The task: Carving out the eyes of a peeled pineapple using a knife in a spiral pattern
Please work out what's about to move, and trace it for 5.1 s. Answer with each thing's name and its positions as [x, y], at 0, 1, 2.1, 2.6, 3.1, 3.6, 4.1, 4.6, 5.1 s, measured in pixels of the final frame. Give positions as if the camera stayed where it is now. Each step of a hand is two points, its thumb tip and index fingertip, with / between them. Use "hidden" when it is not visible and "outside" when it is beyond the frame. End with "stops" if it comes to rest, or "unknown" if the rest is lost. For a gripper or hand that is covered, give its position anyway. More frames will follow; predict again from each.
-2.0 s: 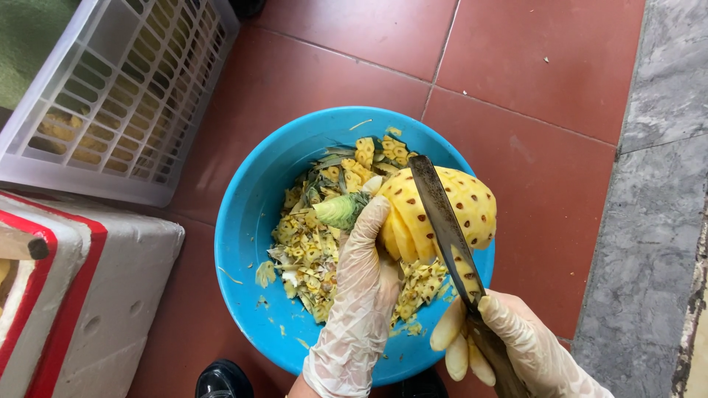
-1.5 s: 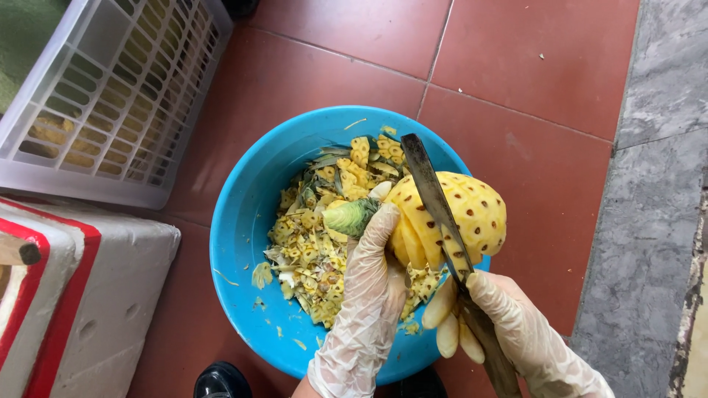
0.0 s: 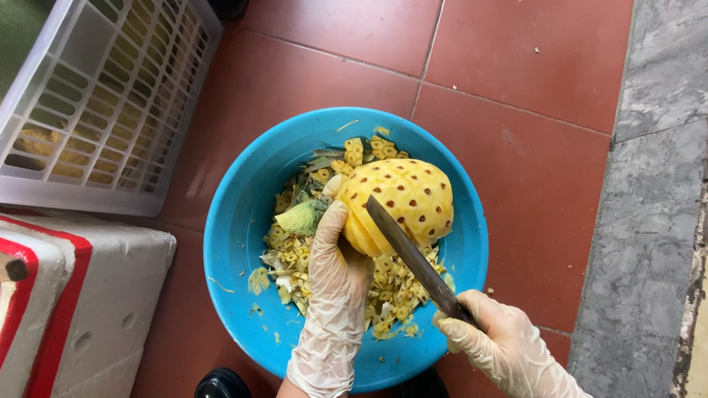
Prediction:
peeled pineapple with green stem: [392, 207] [410, 215] [428, 230] [423, 224] [402, 215] [404, 225] [400, 218] [390, 215] [379, 209]
dark-bladed knife: [428, 276] [456, 282] [464, 269] [462, 263] [439, 281] [502, 257] [459, 287] [439, 302] [449, 309]
left hand: [340, 212]/[340, 184] [373, 219]/[358, 193] [382, 226]/[379, 196] [385, 228]/[378, 196] [382, 224]/[357, 197] [368, 224]/[352, 203] [350, 209]/[359, 195] [339, 212]/[351, 200] [326, 207]/[335, 191]
right hand: [443, 324]/[445, 328] [476, 318]/[445, 330] [486, 278]/[437, 330] [483, 267]/[436, 316] [442, 295]/[426, 309] [521, 252]/[468, 296] [480, 309]/[447, 347] [462, 348]/[461, 348] [474, 352]/[468, 352]

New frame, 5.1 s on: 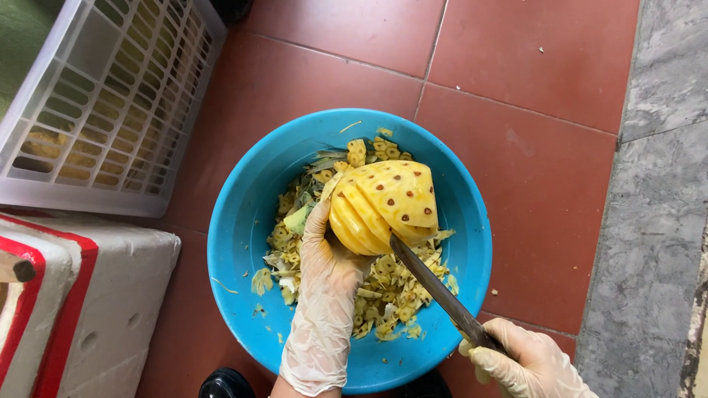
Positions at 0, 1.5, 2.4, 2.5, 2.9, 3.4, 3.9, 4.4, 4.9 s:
peeled pineapple with green stem: [382, 207] [378, 202] [384, 206] [390, 208] [392, 209] [399, 211] [426, 223] [410, 220] [410, 221]
dark-bladed knife: [451, 307] [476, 301] [442, 273] [442, 270] [443, 273] [441, 271] [453, 262] [487, 282] [483, 283]
left hand: [329, 205]/[337, 189] [325, 210]/[330, 186] [332, 212]/[336, 187] [337, 211]/[341, 190] [338, 212]/[344, 193] [342, 215]/[348, 195] [373, 225]/[368, 194] [357, 213]/[365, 192] [356, 212]/[368, 195]
right hand: [476, 351]/[471, 351] [491, 327]/[460, 335] [460, 324]/[461, 308] [460, 321]/[461, 305] [461, 324]/[463, 307] [459, 322]/[454, 311] [457, 294]/[458, 300] [513, 306]/[464, 337] [506, 304]/[459, 339]

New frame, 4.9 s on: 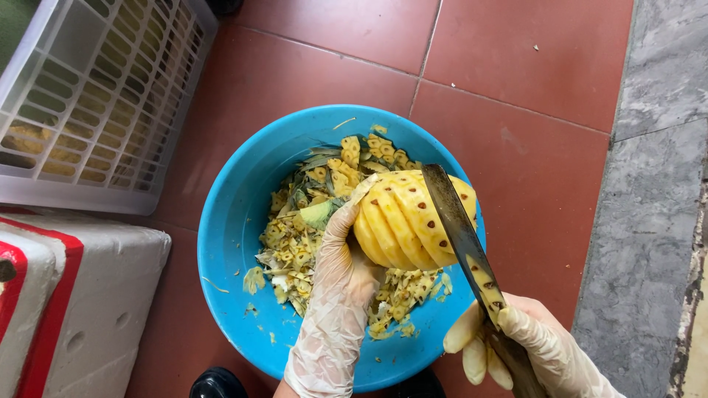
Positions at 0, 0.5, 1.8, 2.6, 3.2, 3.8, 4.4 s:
peeled pineapple with green stem: [410, 219] [409, 220] [390, 217] [395, 219] [402, 217] [396, 220] [408, 231]
dark-bladed knife: [483, 282] [474, 277] [461, 280] [454, 275] [458, 275] [488, 288] [476, 282]
left hand: [355, 209]/[368, 192] [357, 209]/[367, 184] [339, 208]/[349, 192] [342, 208]/[352, 195] [350, 204]/[360, 189] [346, 206]/[357, 190] [358, 210]/[370, 192]
right hand: [507, 304]/[459, 339] [489, 296]/[450, 334] [480, 328]/[466, 325] [468, 318]/[460, 318] [477, 341]/[453, 314] [510, 306]/[473, 342] [490, 297]/[454, 334]

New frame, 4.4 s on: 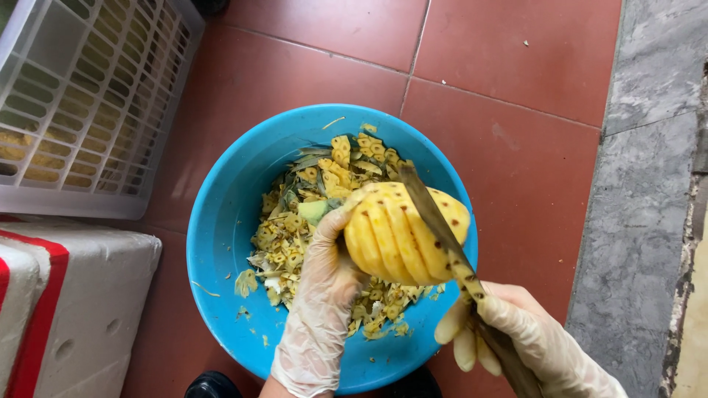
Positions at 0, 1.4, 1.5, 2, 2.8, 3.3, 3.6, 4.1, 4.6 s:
peeled pineapple with green stem: [402, 232] [309, 242] [304, 248] [326, 248] [346, 253] [347, 250] [359, 251] [362, 248] [358, 253]
dark-bladed knife: [469, 282] [399, 310] [418, 295] [384, 305] [380, 293] [386, 284] [383, 283] [412, 293] [409, 291]
left hand: [351, 212]/[363, 193] [312, 262]/[278, 228] [319, 269]/[284, 230] [304, 262]/[283, 227] [336, 278]/[300, 234] [359, 272]/[321, 238] [354, 276]/[322, 237] [339, 264]/[316, 228] [344, 273]/[320, 233]
right hand: [483, 297]/[448, 335] [425, 323]/[399, 386] [431, 292]/[402, 360] [399, 350]/[402, 333] [395, 337]/[396, 325] [392, 318]/[385, 322] [391, 331]/[392, 326] [441, 309]/[401, 360] [432, 307]/[394, 356]

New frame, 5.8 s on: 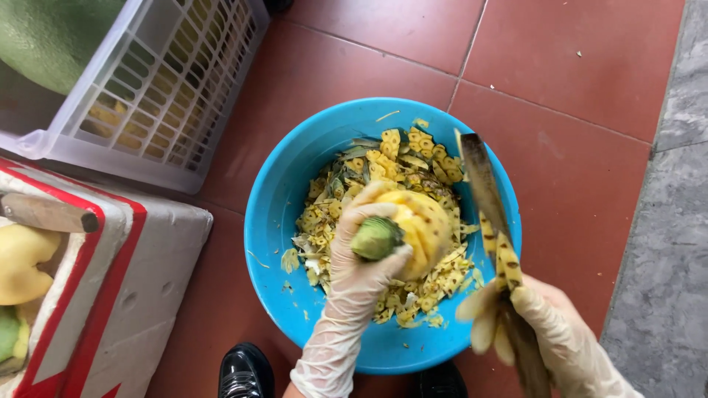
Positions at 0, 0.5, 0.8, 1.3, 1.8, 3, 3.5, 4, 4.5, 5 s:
peeled pineapple with green stem: [407, 234] [381, 214] [389, 214] [391, 211] [455, 238] [459, 227] [424, 208] [425, 208] [434, 212] [448, 210]
dark-bladed knife: [503, 262] [494, 275] [486, 295] [598, 355] [521, 246] [545, 209] [441, 277] [442, 276] [443, 272] [454, 264]
left hand: [413, 254]/[392, 211] [380, 229]/[353, 195] [387, 230]/[361, 195] [397, 219]/[360, 190] [429, 253]/[417, 209] [414, 223]/[404, 184] [380, 206]/[385, 194] [378, 208]/[385, 197] [391, 214]/[384, 191] [423, 223]/[405, 196]
right hand: [520, 285]/[473, 312] [510, 305]/[500, 260] [514, 328]/[492, 285] outside/[565, 335] [544, 252]/[491, 256] [537, 228]/[517, 209] [456, 320]/[456, 311] [457, 317]/[458, 312] [458, 311]/[459, 321] [457, 289]/[443, 297]

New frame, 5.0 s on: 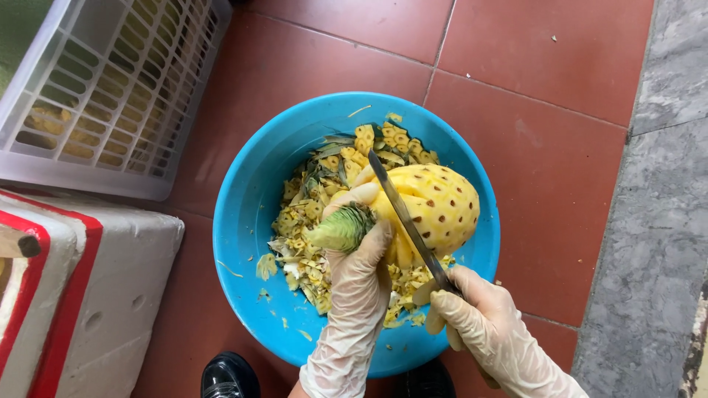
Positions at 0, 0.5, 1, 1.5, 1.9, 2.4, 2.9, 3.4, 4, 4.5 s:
peeled pineapple with green stem: [418, 213] [414, 219] [416, 219] [419, 222] [427, 227] [433, 235] [413, 232] [414, 225] [412, 226] [427, 238]
dark-bladed knife: [433, 265] [456, 274] [453, 273] [453, 271] [455, 266] [462, 263] [478, 280] [448, 289] [466, 288] [464, 275]
left hand: [393, 228]/[373, 200] [367, 219]/[353, 198] [368, 220]/[353, 197] [374, 222]/[363, 203] [389, 229]/[380, 194] [412, 241]/[395, 207] [408, 250]/[392, 209] [411, 246]/[388, 205] [401, 246]/[382, 204] [417, 258]/[402, 217]
right hand: [435, 291]/[423, 299] [482, 294]/[431, 337] [479, 292]/[431, 335] [479, 291]/[429, 337] [480, 288]/[429, 332] [490, 283]/[430, 328] [497, 314]/[457, 333] [464, 325]/[446, 336] [501, 324]/[460, 338] [491, 285]/[442, 346]

